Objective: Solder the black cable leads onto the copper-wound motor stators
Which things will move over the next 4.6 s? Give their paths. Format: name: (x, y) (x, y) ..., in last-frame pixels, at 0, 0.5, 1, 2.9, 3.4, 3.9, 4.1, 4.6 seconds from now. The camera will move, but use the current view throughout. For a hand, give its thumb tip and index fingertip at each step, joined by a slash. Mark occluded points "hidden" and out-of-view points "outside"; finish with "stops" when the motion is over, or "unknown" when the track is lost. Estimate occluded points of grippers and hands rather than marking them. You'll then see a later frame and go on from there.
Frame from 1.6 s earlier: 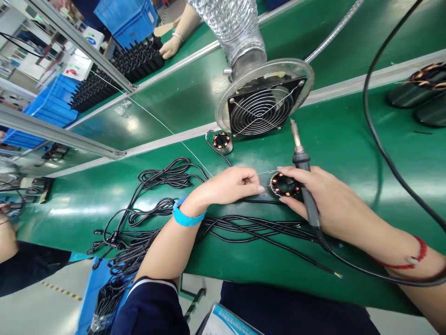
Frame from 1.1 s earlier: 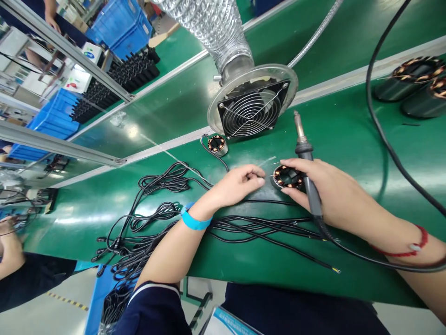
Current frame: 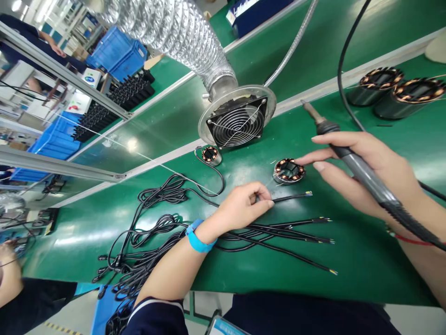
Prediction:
soldering iron: (355, 164) (344, 175) (326, 182) hidden hidden hidden (307, 180) (298, 180)
copper-wound motor stator: (289, 172) (289, 172) (289, 172) (289, 172) (289, 172) (283, 176) (281, 177) (280, 178)
black power cable: (211, 203) (210, 200) (211, 203) (205, 208) (205, 207) (204, 208) stops
left hand: (274, 203)/(269, 204) (274, 195)/(270, 196) (284, 200)/(279, 219) (256, 179)/(254, 183) stops
right hand: (314, 162)/(309, 142) (297, 177)/(303, 154) (288, 190)/(292, 163) unknown

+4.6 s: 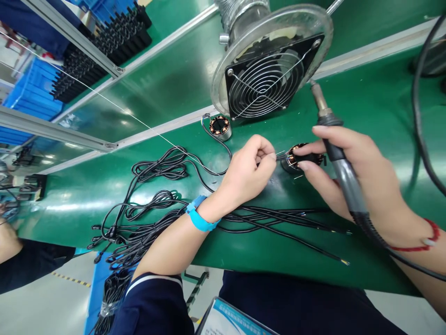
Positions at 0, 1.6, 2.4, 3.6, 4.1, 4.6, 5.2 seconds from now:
soldering iron: (340, 160) hidden (372, 209) (379, 187) (371, 197) (373, 183) (343, 172)
left hand: (272, 156)/(272, 158) (278, 172)/(278, 176) (279, 170)/(278, 172) stops

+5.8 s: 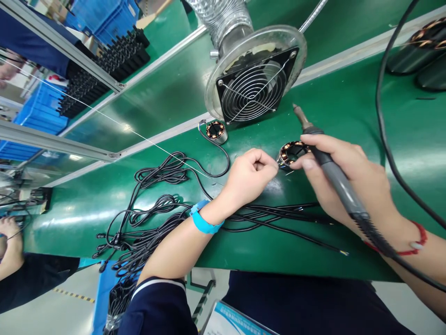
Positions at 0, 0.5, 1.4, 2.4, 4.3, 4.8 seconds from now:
soldering iron: (331, 167) (357, 198) (369, 169) (324, 166) (361, 204) (363, 189)
left hand: (275, 166)/(273, 170) (274, 168)/(272, 171) (274, 167)/(273, 170) (282, 164)/(284, 169) (270, 168)/(275, 172) (271, 167)/(274, 171)
right hand: (300, 162)/(298, 135) (328, 192)/(339, 196) (317, 164)/(309, 132) (292, 167)/(296, 135) (341, 206)/(332, 192) (331, 191)/(326, 174)

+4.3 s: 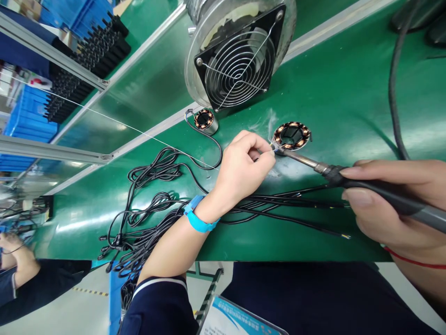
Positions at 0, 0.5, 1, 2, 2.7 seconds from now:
soldering iron: (362, 184) (365, 166) (346, 136) (319, 140) (309, 148)
copper-wound motor stator: (291, 139) (291, 139) (291, 139) (287, 141) (286, 151)
black power cable: (202, 188) (202, 187) (203, 189) (196, 178) (197, 180)
left hand: (264, 154)/(268, 158) (264, 154)/(268, 158) (264, 153)/(268, 157) (273, 156)/(266, 155) (276, 149)/(264, 154)
right hand: (340, 188)/(331, 174) (328, 173)/(323, 154) (293, 141)/(290, 104) (293, 149)/(284, 114) (290, 156)/(273, 130)

